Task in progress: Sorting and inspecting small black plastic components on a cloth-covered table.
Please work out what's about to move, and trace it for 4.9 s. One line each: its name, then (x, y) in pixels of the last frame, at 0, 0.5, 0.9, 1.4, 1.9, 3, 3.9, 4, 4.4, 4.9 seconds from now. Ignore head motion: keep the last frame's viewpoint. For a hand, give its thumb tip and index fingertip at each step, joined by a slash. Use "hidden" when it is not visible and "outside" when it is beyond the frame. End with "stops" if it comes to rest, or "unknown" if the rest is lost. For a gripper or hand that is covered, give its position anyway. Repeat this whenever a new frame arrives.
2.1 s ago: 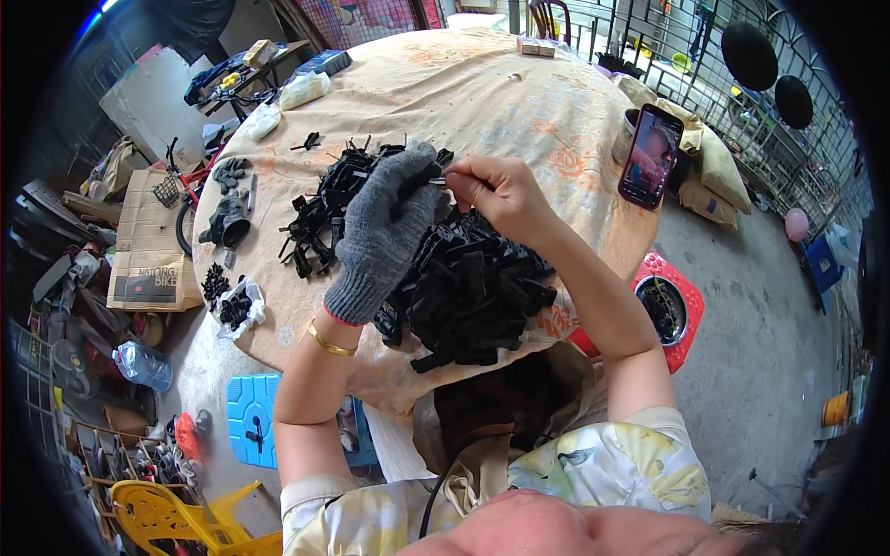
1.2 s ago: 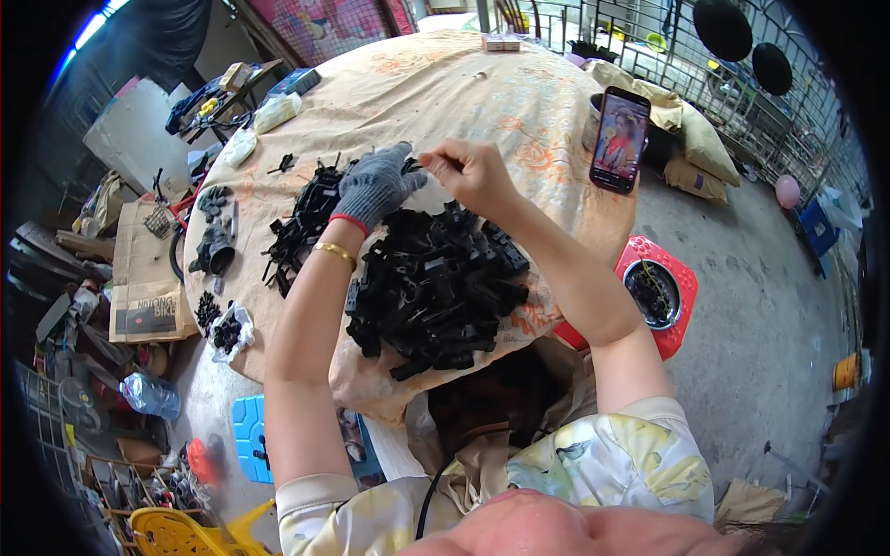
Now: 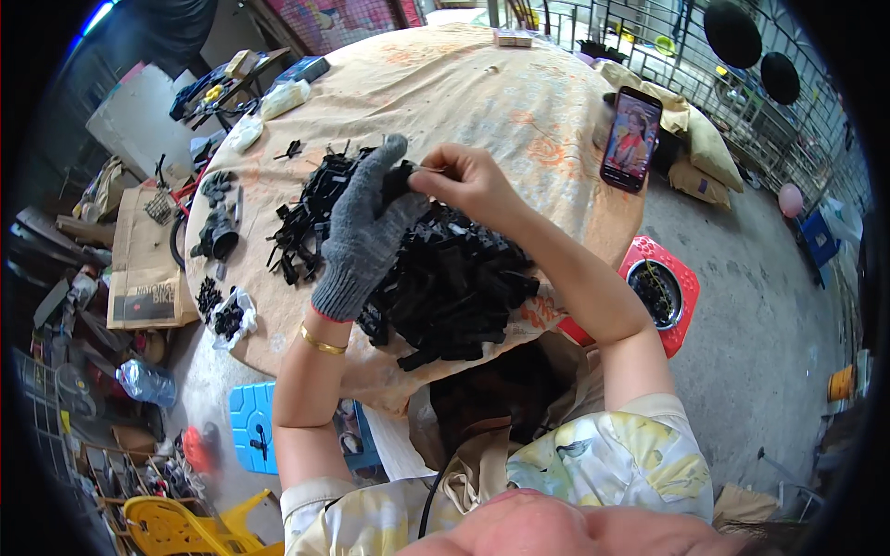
thin metal tool: (428, 170) (413, 184) (427, 162) (428, 170) (408, 187) (443, 158) (426, 169) (427, 169) (408, 184) (404, 198)
small black plastic part: hidden hidden hidden hidden hidden hidden (412, 194) (398, 193) (393, 181) (398, 193)
left hand: (419, 198)/(399, 148) (408, 196)/(398, 176) (361, 173)/(357, 138) (423, 205)/(413, 159) (409, 203)/(399, 168) (416, 170)/(410, 149) (406, 186)/(406, 159) (414, 195)/(408, 162) (403, 198)/(396, 170) (401, 200)/(393, 185)
right hand: (413, 176)/(418, 178) (413, 185)/(410, 194) (416, 184)/(416, 173) (413, 183)/(417, 176) (414, 188)/(410, 199) (437, 149)/(441, 153) (411, 187)/(415, 177) (410, 183)/(418, 175) (416, 180)/(414, 189) (408, 190)/(405, 205)

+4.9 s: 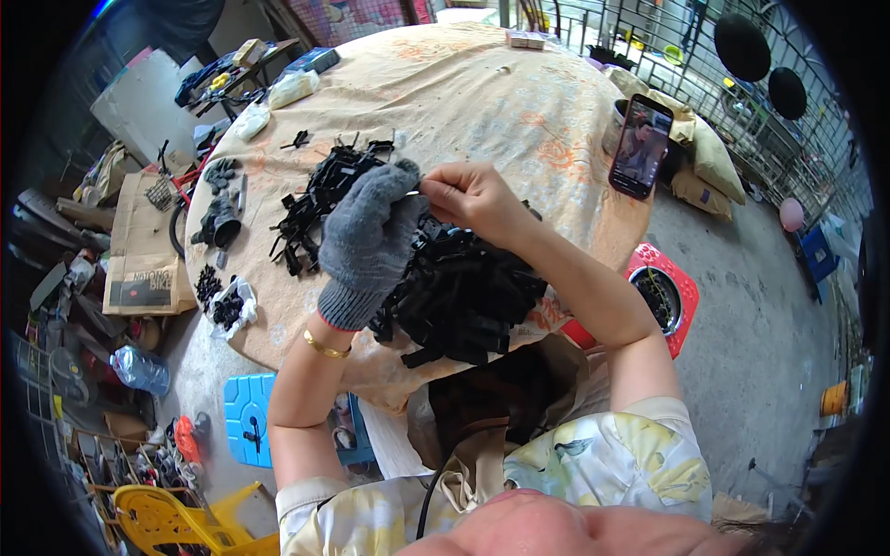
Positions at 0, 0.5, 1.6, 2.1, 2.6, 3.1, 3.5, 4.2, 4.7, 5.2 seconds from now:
thin metal tool: (414, 193) (445, 178) (423, 197) (441, 168) (435, 158) (447, 154) (435, 190) (441, 186) (416, 192) (415, 196)
small black plastic part: hidden hidden hidden hidden (367, 147) (415, 177) (421, 209) (424, 202) (395, 185) (398, 189)
left hand: (412, 195)/(406, 179) (385, 177)/(397, 150) (428, 213)/(419, 179) (364, 168)/(356, 156) (368, 153)/(362, 142) (394, 171)/(412, 159) (403, 209)/(439, 184) (407, 195)/(440, 169) (423, 202)/(407, 156) (421, 208)/(410, 171)
right hand: (419, 185)/(415, 200) (431, 192)/(433, 179) (430, 185)/(425, 194) (441, 162)/(447, 165) (435, 164)/(439, 159) (436, 164)/(432, 156) (433, 200)/(425, 185) (438, 191)/(432, 180) (424, 187)/(416, 192) (424, 195)/(418, 199)

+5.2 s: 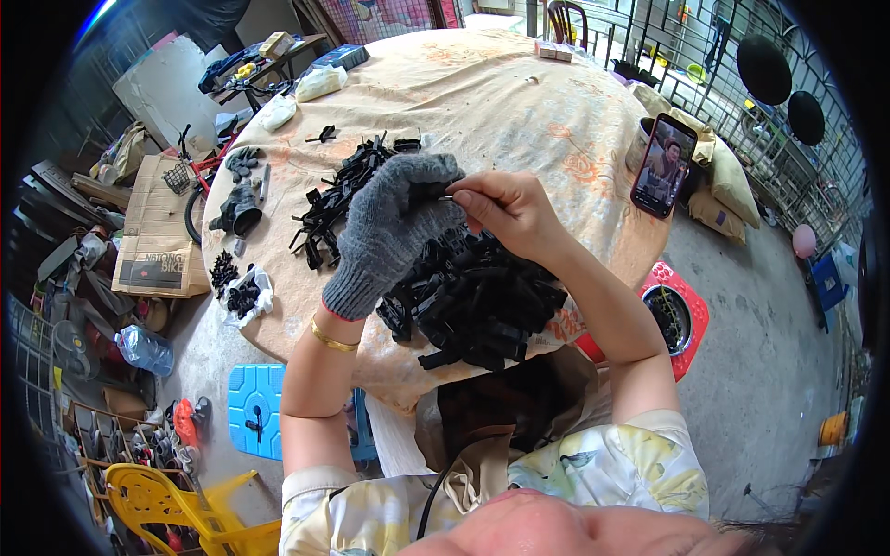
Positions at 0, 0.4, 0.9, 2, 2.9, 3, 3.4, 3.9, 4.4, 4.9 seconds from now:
thin metal tool: (446, 199) (450, 196) (500, 150) (451, 194) (466, 170) (464, 170) (489, 156) (476, 174) (457, 179) (455, 191)
small black plastic part: (430, 190) (428, 198) (471, 168) (429, 197) hidden hidden hidden hidden hidden hidden
small black plastic part: hidden hidden hidden hidden hidden hidden (470, 157) (463, 192) (436, 171) (437, 190)
left hand: (451, 211)/(443, 173) (455, 208)/(445, 176) (451, 202)/(432, 143) (449, 207)/(439, 183) (427, 172)/(424, 168) (425, 173)/(421, 172) (428, 162)/(450, 160) (448, 201)/(459, 196) (445, 194)/(439, 175) (447, 203)/(439, 176)
right hand: (455, 198)/(449, 201) (453, 196)/(449, 205) (480, 175)/(479, 159) (456, 194)/(456, 206) (471, 168)/(474, 168) (469, 167)/(471, 166) (477, 159)/(467, 148) (476, 193)/(458, 171) (470, 181)/(461, 177) (458, 193)/(453, 197)

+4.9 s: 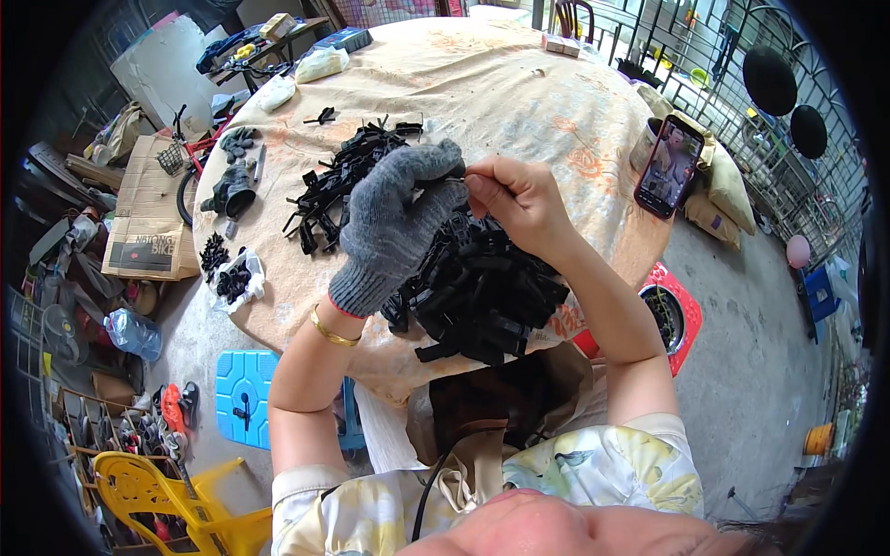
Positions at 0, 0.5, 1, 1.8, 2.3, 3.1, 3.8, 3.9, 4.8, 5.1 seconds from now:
thin metal tool: (463, 178) (487, 168) (466, 172) (467, 182) hidden hidden hidden hidden hidden hidden
pile of black plastic parts: (476, 284) (476, 284) (476, 284) (476, 284) (476, 284) (500, 300) (505, 313) (511, 313) (495, 304) (495, 304)
left hand: (455, 190)/(449, 162) (420, 157)/(426, 120) (469, 199)/(465, 150) (456, 187)/(461, 164) (383, 218)/(389, 198) (476, 302)/(468, 271) (512, 347)/(494, 295) (514, 357)/(499, 300) (503, 429)/(507, 415) (504, 440)/(507, 429)
right hand: (467, 180)/(460, 185) (474, 181)/(475, 165) (469, 170)/(461, 171) (473, 184)/(469, 180) (528, 188)/(530, 172) (518, 308)/(521, 263) (520, 335)/(532, 273) (525, 350)/(538, 290) (525, 427)/(521, 416) (515, 432)/(514, 423)

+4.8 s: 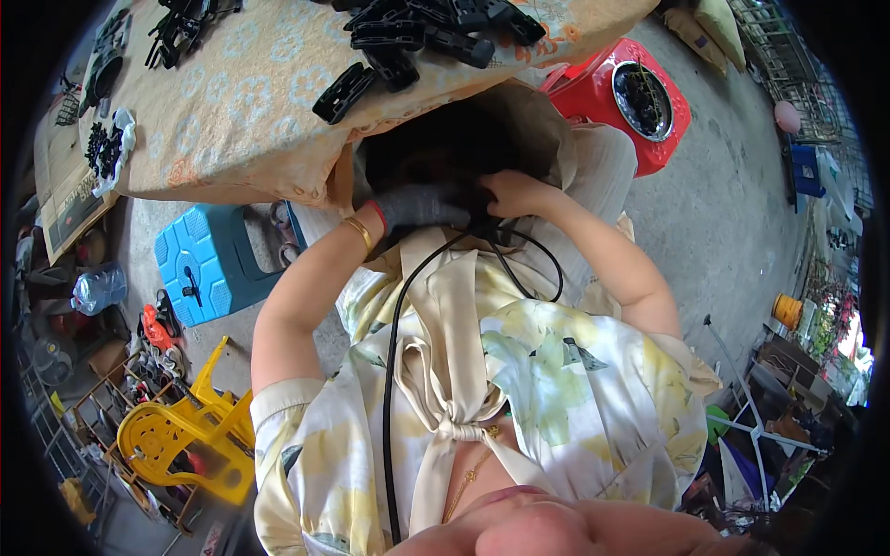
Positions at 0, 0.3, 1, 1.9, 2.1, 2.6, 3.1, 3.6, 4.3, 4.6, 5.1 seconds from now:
pile of black plastic parts: (417, 35) (417, 35) (417, 35) (417, 35) (417, 35) (417, 35) (433, 62) outside outside outside (480, 112)
left hand: (465, 211)/(469, 195) (469, 227)/(471, 214) (459, 227)/(462, 227) (456, 246)/(462, 244) (469, 204)/(456, 197) (469, 187)/(468, 152) (438, 128)/(438, 20) (413, 171)/(455, 144) outside outside (493, 134)/(492, 31)
right hand: (492, 209)/(485, 197) (482, 217)/(479, 206) (476, 220)/(466, 218) (448, 190)/(456, 174) (460, 187)/(463, 179) (511, 7)/outside (452, 102)/(448, 43) (518, 46)/(518, 17) outside outside (482, 132)/(474, 74)

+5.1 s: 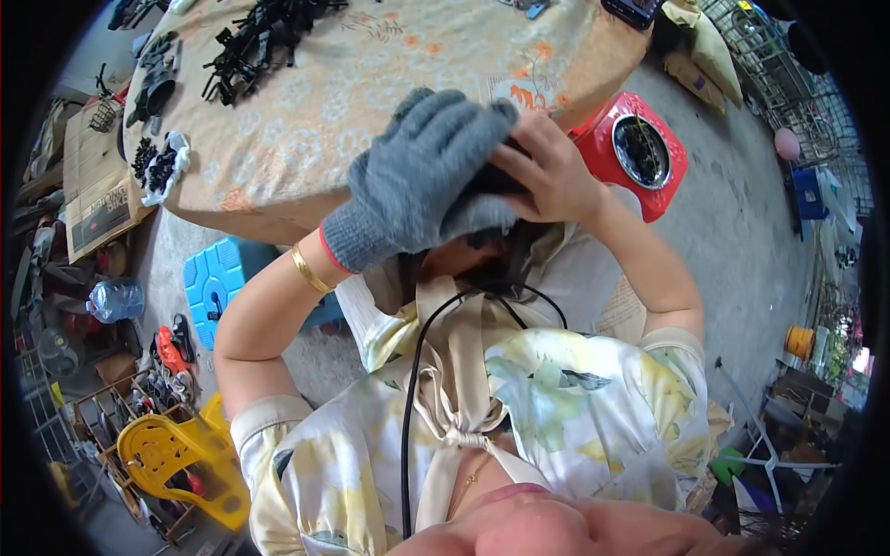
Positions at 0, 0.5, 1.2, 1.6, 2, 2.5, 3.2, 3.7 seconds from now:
left hand: (499, 196)/(498, 112) (458, 230)/(462, 203) (442, 229)/(446, 215) (453, 246)/(459, 231) (454, 277)/(458, 266) (451, 257)/(467, 234) (463, 278)/(487, 263) (461, 322)/(481, 309)
right hand: (492, 193)/(485, 146) (492, 262)/(484, 254) (488, 253)/(481, 237) (490, 301)/(489, 302) (481, 298)/(481, 302) (509, 281)/(507, 280) (500, 322)/(500, 323) (505, 286)/(504, 286)

